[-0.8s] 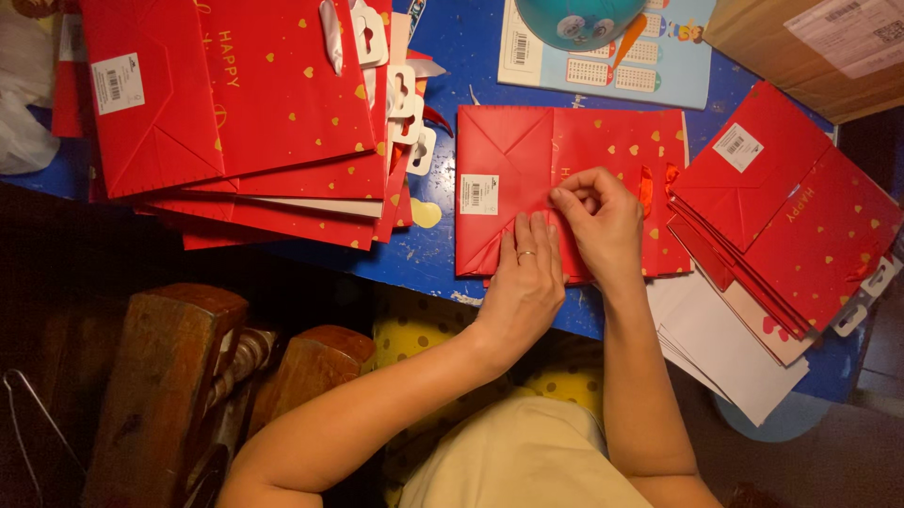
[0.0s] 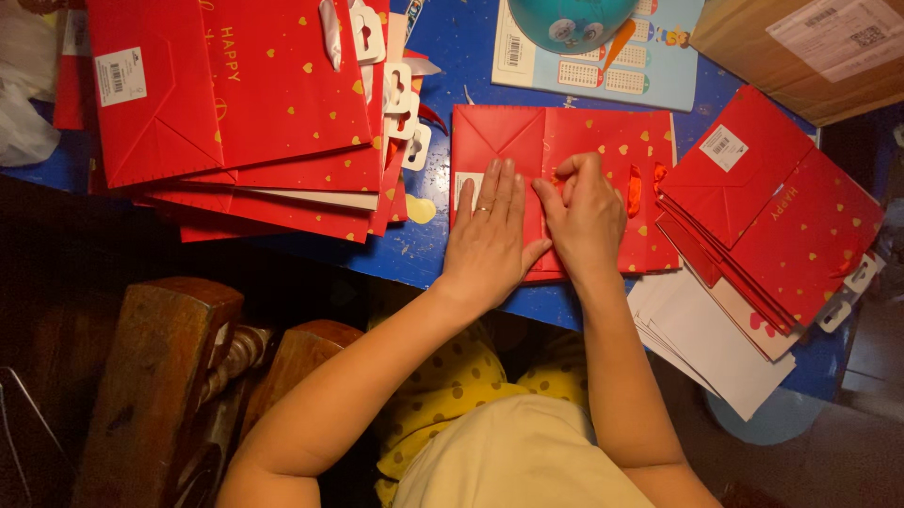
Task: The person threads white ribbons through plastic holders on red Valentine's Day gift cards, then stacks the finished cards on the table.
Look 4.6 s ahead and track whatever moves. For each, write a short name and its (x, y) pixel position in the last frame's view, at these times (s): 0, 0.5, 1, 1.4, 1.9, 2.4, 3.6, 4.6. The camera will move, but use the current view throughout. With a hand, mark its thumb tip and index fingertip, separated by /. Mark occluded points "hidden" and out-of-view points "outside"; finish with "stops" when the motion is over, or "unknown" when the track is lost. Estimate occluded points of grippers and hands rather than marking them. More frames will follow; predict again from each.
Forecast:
left hand: (548, 245)/(518, 174) (546, 250)/(533, 185) (545, 256)/(532, 191) (543, 256)/(531, 196) (519, 258)/(526, 171) (591, 325)/(638, 339) (579, 160)/(588, 140) outside
right hand: (540, 187)/(568, 178) (547, 191)/(565, 187) (555, 189)/(573, 186) (546, 201)/(562, 200) (537, 303)/(558, 233) (561, 289)/(562, 257) (670, 239)/(662, 236) (568, 115)/(570, 94)

